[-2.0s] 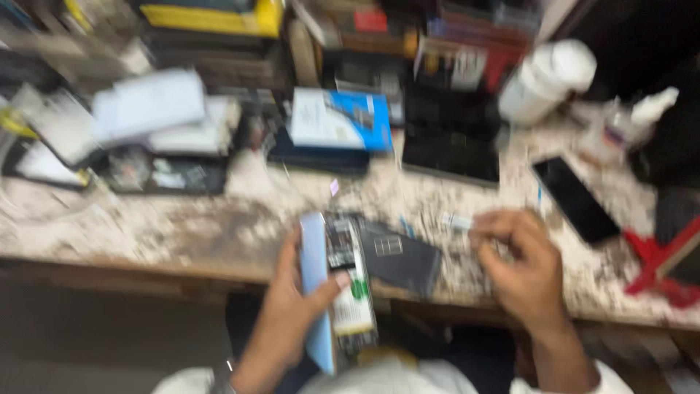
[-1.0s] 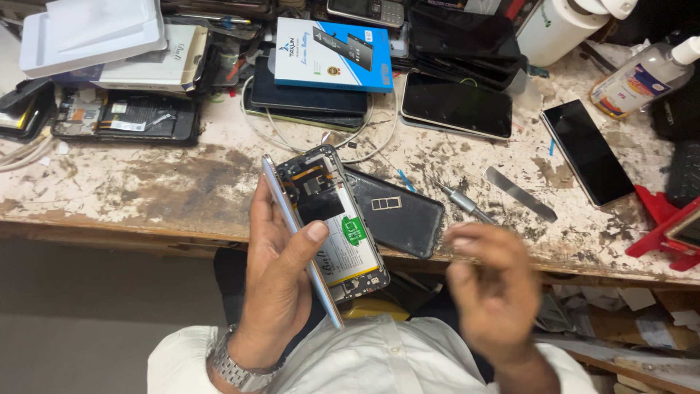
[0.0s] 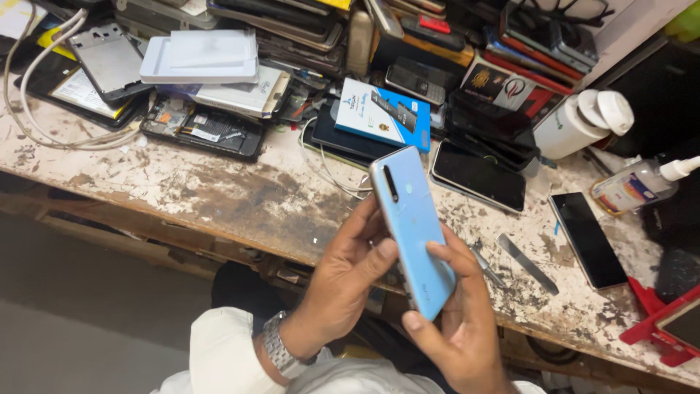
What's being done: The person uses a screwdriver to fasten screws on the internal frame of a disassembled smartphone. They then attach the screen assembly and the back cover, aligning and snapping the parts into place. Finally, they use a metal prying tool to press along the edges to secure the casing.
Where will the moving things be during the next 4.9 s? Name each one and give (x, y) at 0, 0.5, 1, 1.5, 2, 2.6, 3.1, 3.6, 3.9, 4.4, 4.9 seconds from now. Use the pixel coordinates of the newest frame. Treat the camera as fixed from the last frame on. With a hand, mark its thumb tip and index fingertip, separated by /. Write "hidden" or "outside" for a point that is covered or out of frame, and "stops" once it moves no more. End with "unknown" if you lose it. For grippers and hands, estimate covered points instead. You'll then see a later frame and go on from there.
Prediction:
light blue smartphone: (413, 232) (417, 227) (419, 222) (412, 234) (390, 226) (355, 226) (376, 251) (369, 254) (387, 264) (389, 262) (384, 245)
left hand: (391, 245)/(382, 184) (407, 253)/(382, 173) (414, 256)/(385, 169) (408, 248)/(384, 170) (388, 224)/(385, 184) (365, 233)/(364, 192) (340, 229)/(345, 204) (322, 225)/(328, 207) (372, 251)/(371, 230) (394, 264)/(384, 243) (392, 238)/(382, 223)
right hand: (407, 314)/(432, 243) (421, 307)/(434, 241) (429, 297)/(435, 241) (410, 316)/(426, 245) (389, 307)/(410, 243) (428, 276)/(409, 273) (417, 275)/(418, 265) (409, 279)/(413, 266) (403, 273)/(411, 251) (426, 270)/(421, 250) (418, 240)/(416, 225)

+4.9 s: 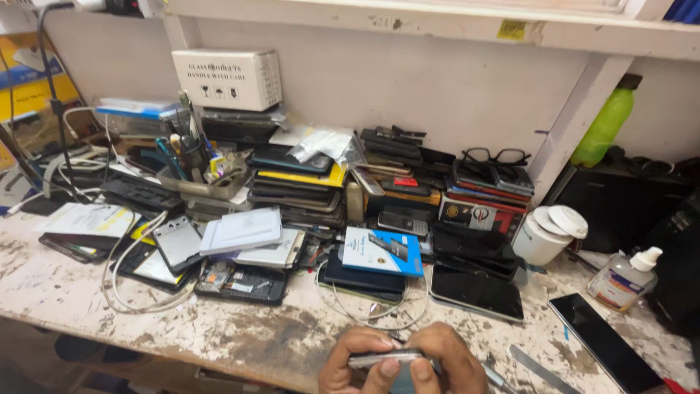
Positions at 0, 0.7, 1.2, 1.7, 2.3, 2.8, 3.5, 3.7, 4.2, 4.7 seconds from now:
light blue smartphone: (389, 366) (400, 376) (414, 364) (430, 356) (440, 346) (393, 335) (392, 378) (394, 385) outside outside
left hand: (396, 358)/(386, 345) (410, 381)/(400, 354) (384, 357)/(403, 337) (394, 354)/(414, 344) (398, 369)/(413, 358) (364, 352)/(388, 338) (392, 376)/(393, 337) (392, 387)/(395, 351) outside/(357, 378) outside
right hand: (415, 356)/(413, 342) (431, 367)/(425, 354) (457, 339)/(443, 338) (482, 317)/(471, 315) (496, 300)/(484, 300) (430, 382)/(428, 379) (452, 382)/(449, 363) outside/(452, 384) outside outside

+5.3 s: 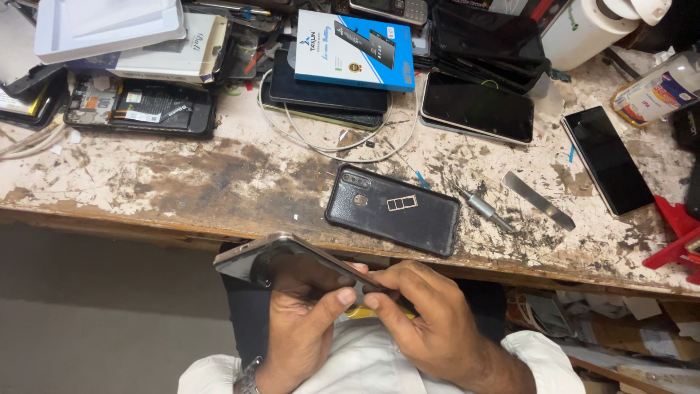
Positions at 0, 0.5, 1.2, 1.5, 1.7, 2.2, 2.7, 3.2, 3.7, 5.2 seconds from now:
light blue smartphone: (306, 274) (307, 268) (343, 271) (374, 286) (375, 293) (385, 307) (302, 251) (315, 253) (368, 269) hidden
SIM card tray: (401, 202) (401, 202) (401, 202) (401, 202) (401, 202) (401, 202) (401, 202) (404, 201) (449, 221) hidden
left hand: (347, 295)/(339, 282) (342, 288)/(342, 267) (321, 271)/(319, 246) (316, 288)/(319, 254) (323, 295)/(327, 271) (368, 329)/(365, 303) (292, 256)/(309, 221) (303, 248)/(321, 218) (342, 295)/(341, 267) (346, 248)/(338, 230)
right hand: (368, 305)/(372, 278) (371, 301)/(377, 278) (383, 295)/(390, 267) (414, 297)/(418, 274) (419, 298)/(420, 277) (401, 314)/(398, 287) (418, 214)/(414, 200) (420, 209)/(420, 193) (473, 233)/(480, 216) (424, 253)/(418, 244)

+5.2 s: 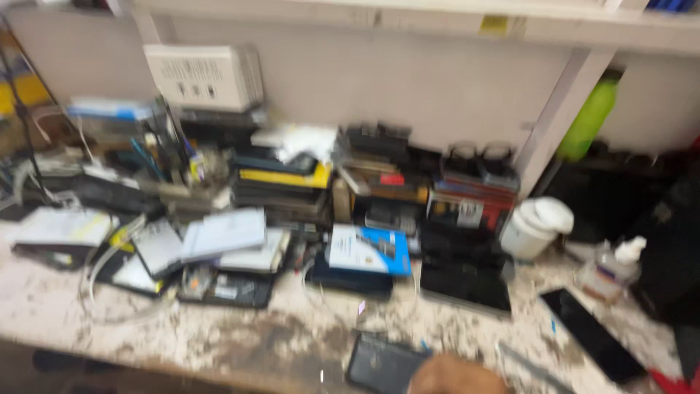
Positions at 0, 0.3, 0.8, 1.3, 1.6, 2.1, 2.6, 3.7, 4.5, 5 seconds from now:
left hand: outside/(355, 386) outside outside outside outside outside outside outside outside outside
right hand: outside/(416, 390) (464, 382)/(465, 366) outside outside outside outside outside outside outside outside

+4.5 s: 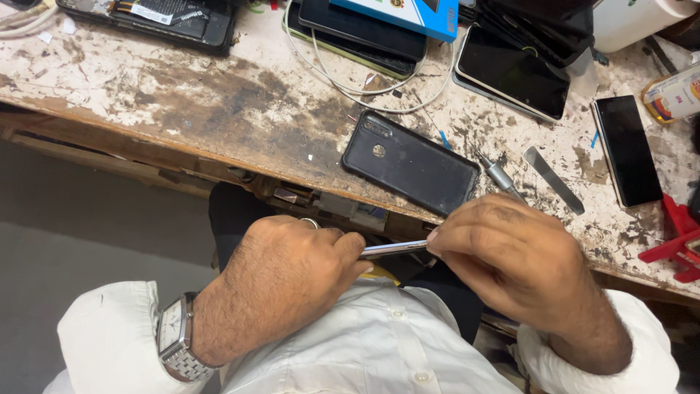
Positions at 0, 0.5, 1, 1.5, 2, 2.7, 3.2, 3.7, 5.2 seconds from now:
light blue smartphone: (385, 250) (383, 251) (382, 255) (380, 245) (380, 252) (350, 278) (358, 215) (359, 210) (349, 206)
SIM card tray: hidden hidden (444, 215) (396, 236) (412, 226) (438, 192) (418, 203) (400, 207) (388, 202)
left hand: (364, 275)/(336, 263) (364, 275)/(340, 262) (369, 280)/(362, 249) (373, 274)/(364, 240) (360, 253)/(362, 233) (360, 241)/(397, 208) (341, 198)/(325, 131) (355, 208)/(329, 155) (370, 209)/(336, 167)
right hand: (436, 255)/(438, 240) (436, 257)/(433, 239) (467, 213)/(465, 214) (398, 255)/(411, 232) (413, 244)/(426, 225) (458, 202)/(463, 185) (444, 214)/(469, 194) (422, 220)/(451, 202) (397, 221)/(404, 211)

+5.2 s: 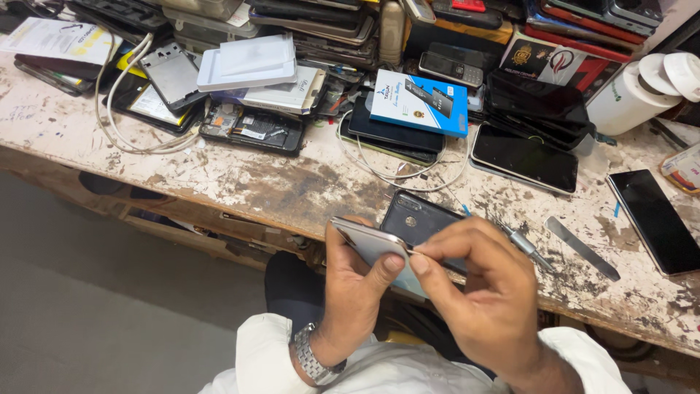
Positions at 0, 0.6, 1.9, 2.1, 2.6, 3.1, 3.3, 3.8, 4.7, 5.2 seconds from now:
light blue smartphone: (383, 256) (377, 265) (387, 264) (386, 265) (368, 312) (389, 340) (389, 341) (428, 343) (423, 356) (419, 360)
SIM card tray: (411, 251) (438, 258) (416, 247) (425, 253) (497, 246) (429, 272) (426, 290) (460, 315) hidden hidden
left hand: (398, 257)/(373, 228) (368, 241)/(360, 208) (394, 252)/(374, 216) (394, 249)/(373, 220) (384, 273)/(400, 250) (411, 320)/(441, 318) (416, 329)/(414, 339) (397, 361)/(396, 354) (405, 372)/(401, 365) (414, 383)/(401, 367)
right hand: (420, 266)/(424, 257) (461, 270)/(475, 248) (430, 256)/(445, 243) (452, 260)/(465, 248) (515, 246)/(543, 240) (451, 300)/(447, 277) (441, 307)/(438, 289) (482, 316)/(483, 303) (445, 370)/(441, 352) (443, 372)/(437, 349)

